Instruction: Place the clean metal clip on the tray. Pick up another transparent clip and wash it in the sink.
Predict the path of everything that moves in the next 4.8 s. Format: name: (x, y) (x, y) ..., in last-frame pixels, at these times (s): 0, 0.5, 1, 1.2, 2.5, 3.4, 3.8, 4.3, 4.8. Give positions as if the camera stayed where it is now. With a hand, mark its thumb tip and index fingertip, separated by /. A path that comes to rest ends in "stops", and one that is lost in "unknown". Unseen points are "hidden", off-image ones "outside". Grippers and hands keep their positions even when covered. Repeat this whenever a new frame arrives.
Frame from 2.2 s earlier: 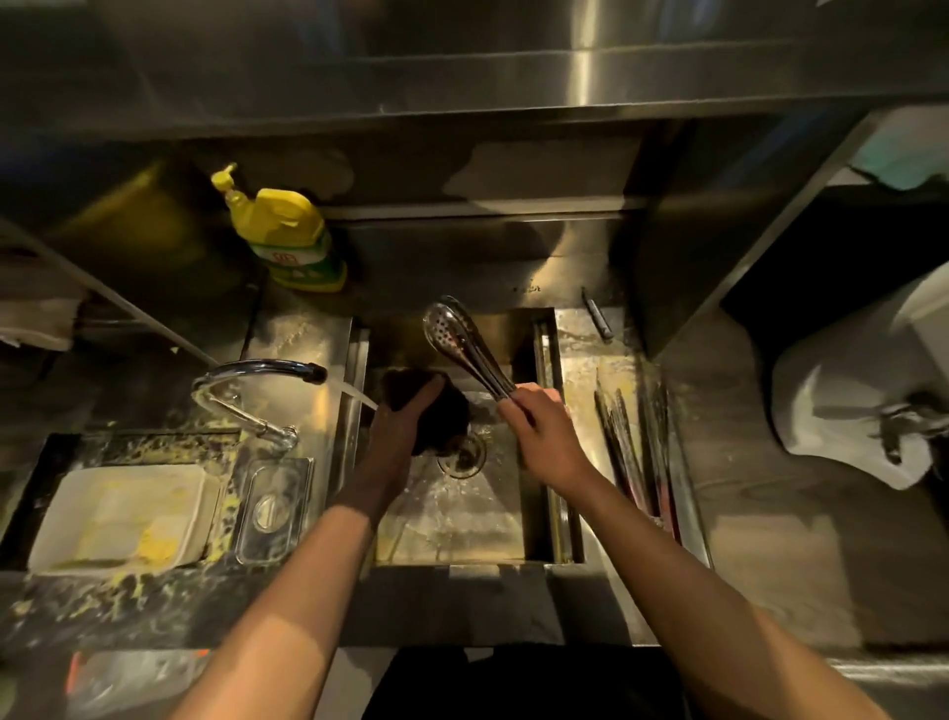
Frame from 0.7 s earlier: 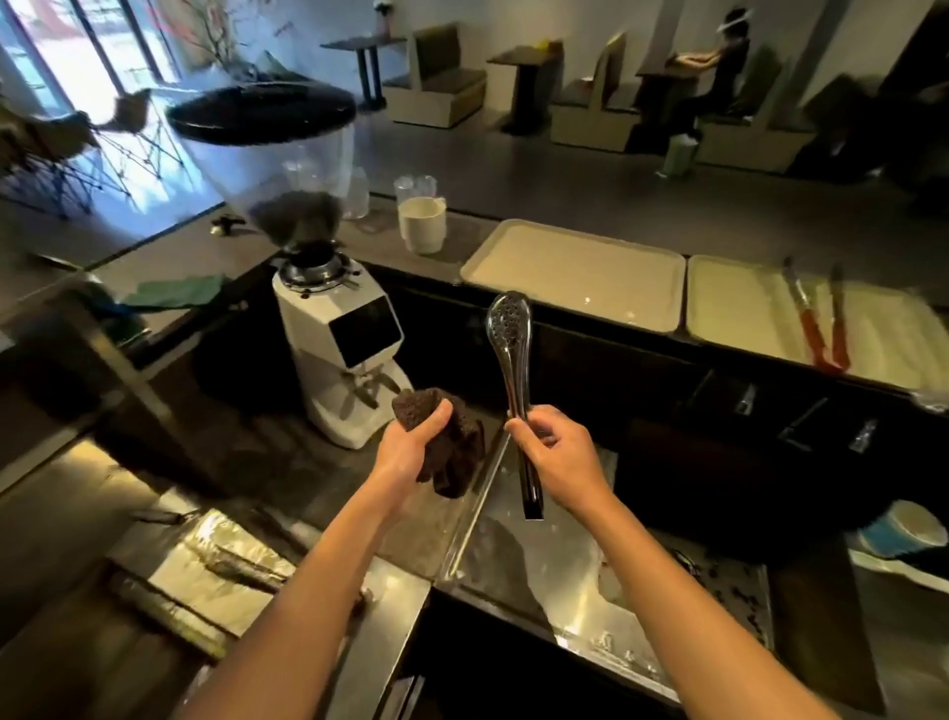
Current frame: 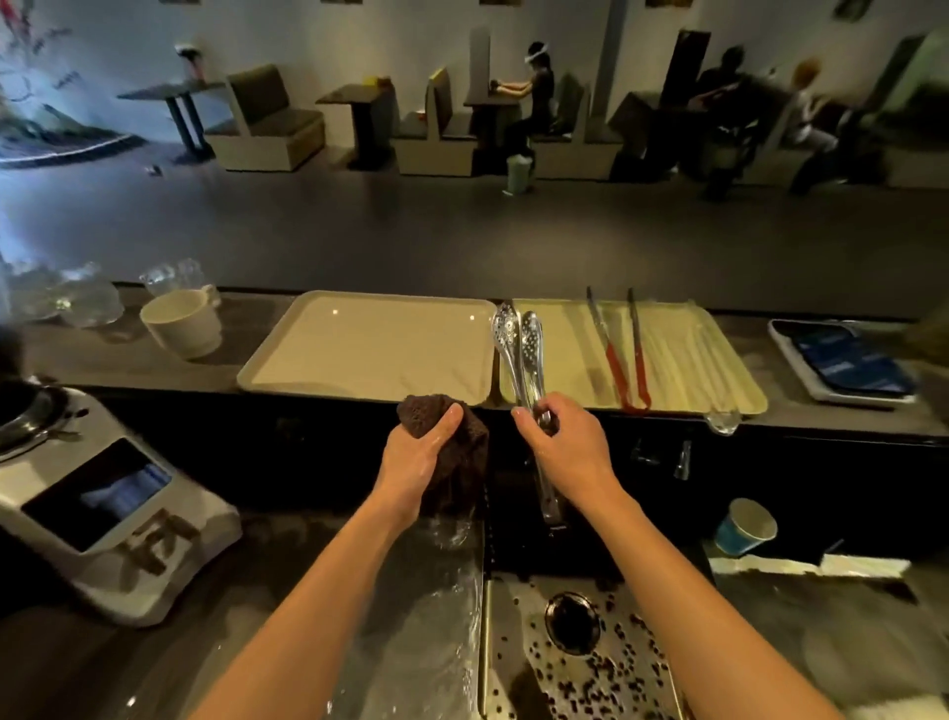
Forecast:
dark brown cloth: (449, 445) (490, 396) (483, 398) (457, 408) outside outside outside outside outside
perforated steel tongs: (532, 401) (556, 338) (553, 329) (557, 341) hidden hidden hidden hidden hidden
left hand: (461, 406)/(464, 415) (497, 361)/(497, 362) (486, 360)/(488, 362) (455, 371)/(463, 375) outside outside outside outside outside
right hand: (517, 407)/(533, 425) (542, 325)/(562, 323) (533, 324)/(563, 313) (488, 342)/(499, 349) outside outside outside outside outside

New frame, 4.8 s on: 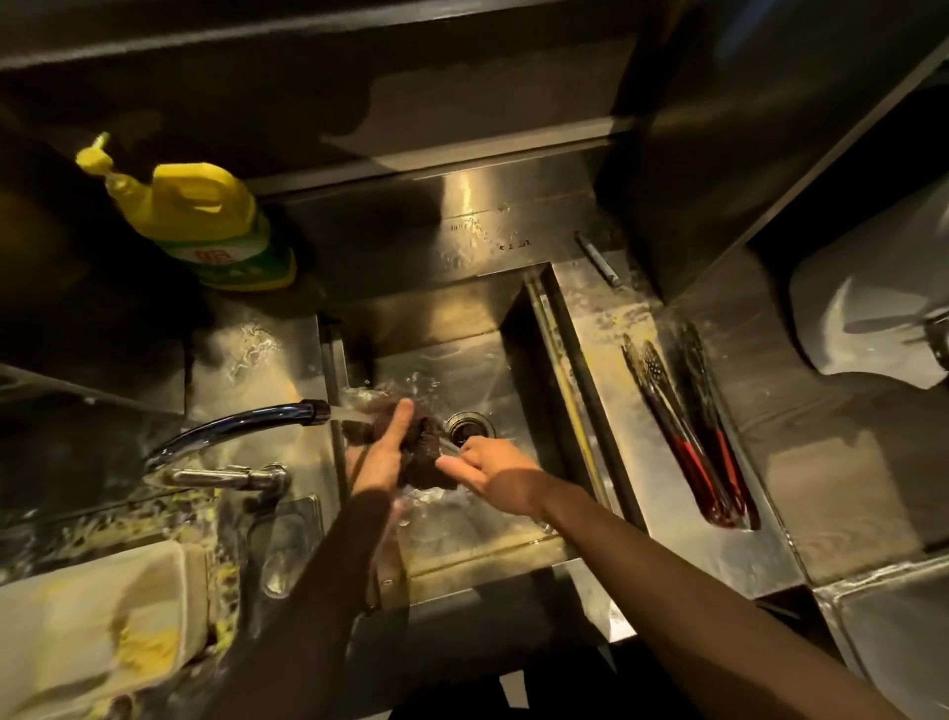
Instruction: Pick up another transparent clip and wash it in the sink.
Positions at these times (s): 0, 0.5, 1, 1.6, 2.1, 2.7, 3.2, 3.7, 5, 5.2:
dark brown cloth: (415, 448) (383, 426) (393, 426) (415, 437) (401, 415) (391, 429) (402, 446) (386, 443) (411, 466) (436, 472)
clear plastic tongs: (449, 448) (431, 432) (467, 432) (447, 461) (435, 449) (466, 423) (463, 439) (462, 418) (468, 392) (496, 387)
left hand: (415, 401)/(404, 416) (369, 374)/(373, 389) (398, 390)/(391, 399) (403, 399)/(413, 408) (390, 395)/(401, 408) (383, 433)/(382, 434) (415, 413)/(407, 414) (375, 392)/(380, 410) (426, 431)/(413, 436) (458, 437)/(450, 445)
right hand: (439, 460)/(469, 484) (439, 445)/(485, 465) (483, 453)/(523, 462) (440, 475)/(482, 493) (436, 452)/(472, 486) (479, 449)/(507, 478) (474, 456)/(520, 472) (480, 438)/(517, 467) (477, 441)/(490, 450) (495, 440)/(496, 446)

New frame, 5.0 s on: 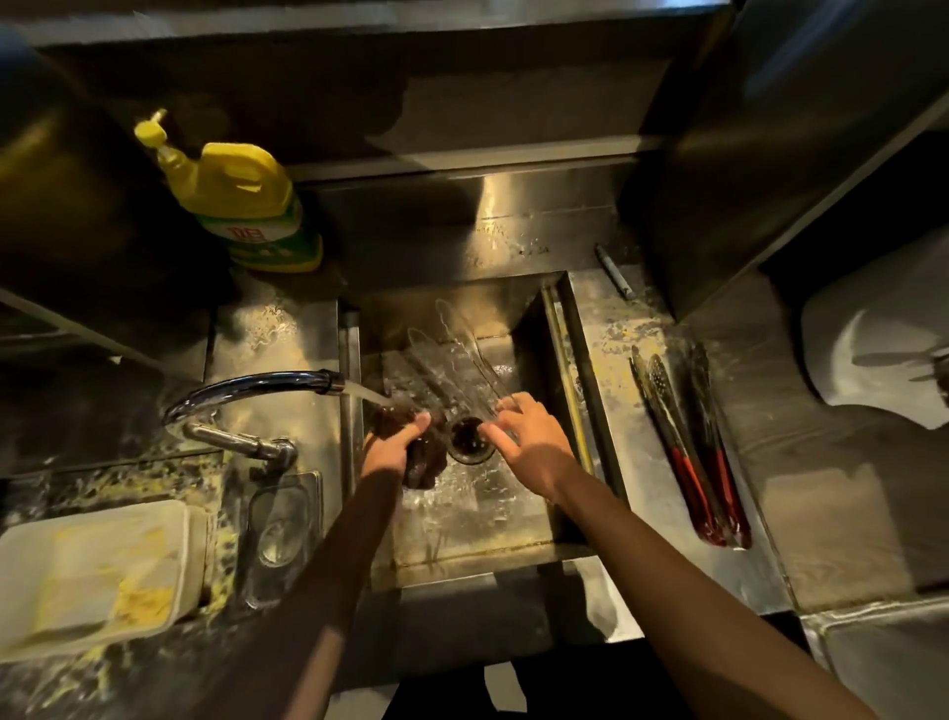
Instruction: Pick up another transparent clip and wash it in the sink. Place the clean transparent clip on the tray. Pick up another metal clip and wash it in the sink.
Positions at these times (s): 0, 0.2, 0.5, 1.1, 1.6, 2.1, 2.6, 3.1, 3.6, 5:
dark brown cloth: (415, 448) (440, 454) (453, 447) (509, 418) (767, 497) outside outside outside outside (647, 460)
clear plastic tongs: (477, 383) (505, 379) (531, 373) (661, 367) outside outside outside outside outside hidden
left hand: (433, 416)/(420, 421) (464, 422)/(456, 431) (489, 418)/(468, 407) (535, 382)/(532, 379) (835, 473)/(816, 463) outside outside outside outside (665, 442)/(645, 425)
right hand: (482, 431)/(493, 442) (499, 431)/(500, 437) (522, 429)/(523, 412) (608, 421)/(616, 425) (933, 566)/(915, 570) outside outside outside outside (727, 447)/(728, 445)

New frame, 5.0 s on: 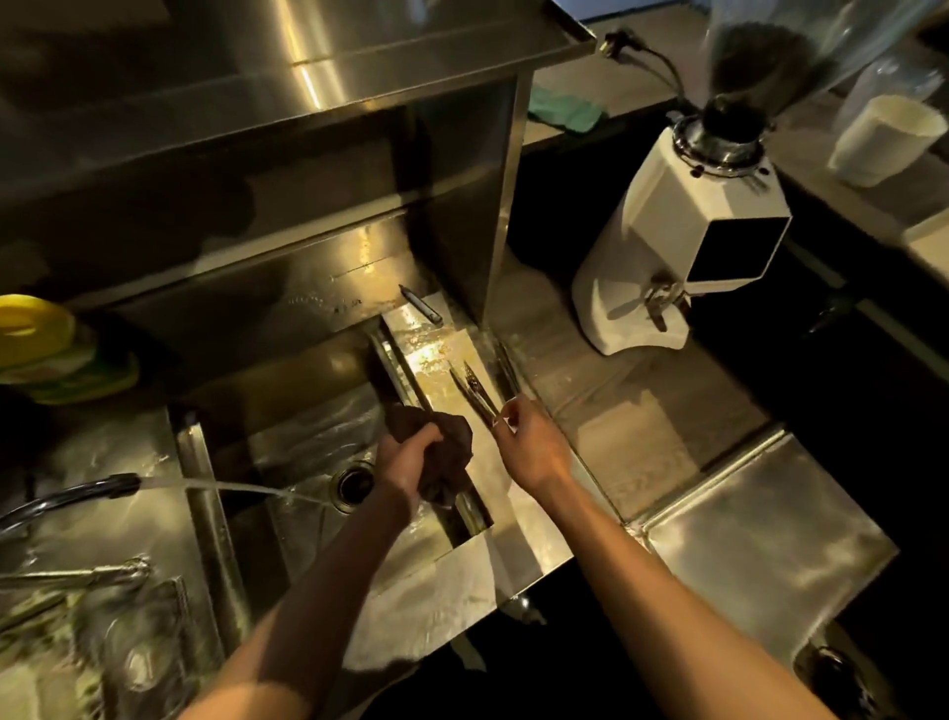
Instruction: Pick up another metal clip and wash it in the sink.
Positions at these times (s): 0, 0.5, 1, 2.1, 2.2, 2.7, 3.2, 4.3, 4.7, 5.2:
dark brown cloth: (439, 450) (457, 437) (471, 424) (455, 430) (443, 431) (314, 464) (244, 495) (207, 506) (218, 528) (243, 497)
perforated steel tongs: (489, 398) (489, 398) (489, 398) (507, 407) (498, 401) (368, 448) (291, 484) (311, 482) (286, 505) (266, 506)
left hand: (443, 431)/(433, 423) (449, 432)/(458, 424) (469, 419)/(480, 411) (448, 427)/(458, 417) (432, 427)/(444, 416) (316, 457)/(312, 448) (230, 458)/(243, 472) (221, 461)/(222, 479) (187, 486)/(225, 499) (226, 494)/(244, 483)
right hand: (497, 417)/(502, 415) (505, 434)/(525, 407) (508, 432)/(518, 408) (530, 404)/(526, 418) (513, 404)/(507, 398) (376, 444)/(393, 481) (296, 496)/(331, 504) (305, 497)/(356, 491) (286, 521)/(340, 528) (272, 512)/(288, 518)

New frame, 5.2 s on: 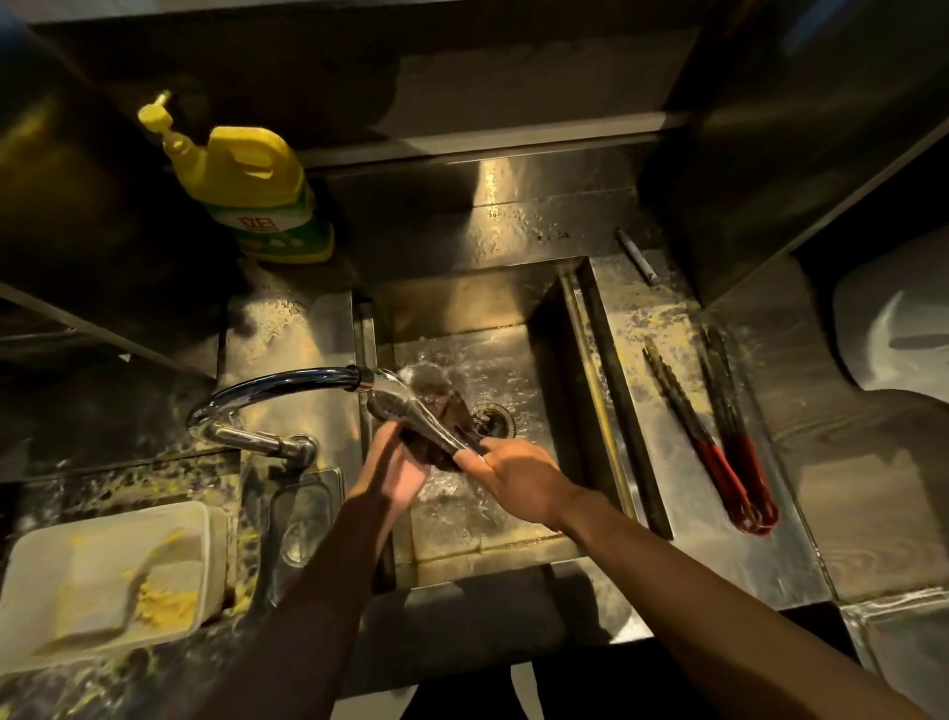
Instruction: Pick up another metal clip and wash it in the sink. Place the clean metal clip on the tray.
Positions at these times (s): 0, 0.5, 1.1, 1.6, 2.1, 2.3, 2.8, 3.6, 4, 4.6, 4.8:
dark brown cloth: (430, 420) (422, 423) (393, 422) (416, 427) (385, 427) (413, 429) (471, 435) outside outside outside outside
perforated steel tongs: (445, 435) (455, 424) (475, 425) (471, 433) (502, 399) (503, 411) (540, 407) outside outside outside outside
left hand: (414, 410)/(434, 406) (413, 399)/(414, 396) (378, 398)/(391, 402) (425, 381)/(408, 392) (373, 393)/(389, 398) (379, 397)/(412, 404) (487, 417)/(492, 409) outside outside outside outside
right hand: (465, 450)/(468, 458) (478, 436)/(500, 466) (487, 443)/(512, 465) (472, 444)/(515, 464) (502, 418)/(542, 442) (501, 440)/(519, 449) (545, 442)/(555, 458) outside outside outside outside

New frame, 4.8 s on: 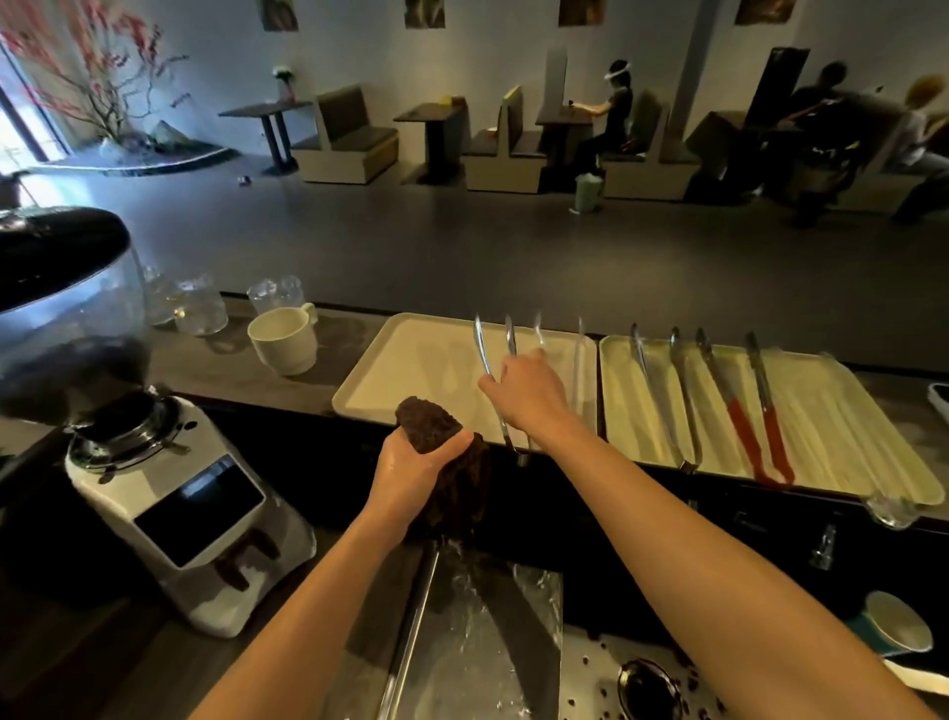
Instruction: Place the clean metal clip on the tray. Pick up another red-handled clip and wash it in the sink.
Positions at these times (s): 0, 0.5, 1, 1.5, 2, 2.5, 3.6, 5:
dark brown cloth: (448, 466) (442, 449) (362, 501) outside outside outside outside outside
left hand: (472, 424)/(454, 425) (463, 397)/(441, 401) (370, 461)/(356, 459) outside outside outside outside outside
right hand: (486, 370)/(501, 384) (488, 359)/(506, 360) (374, 400)/(397, 422) (121, 678)/(156, 689) outside outside outside outside

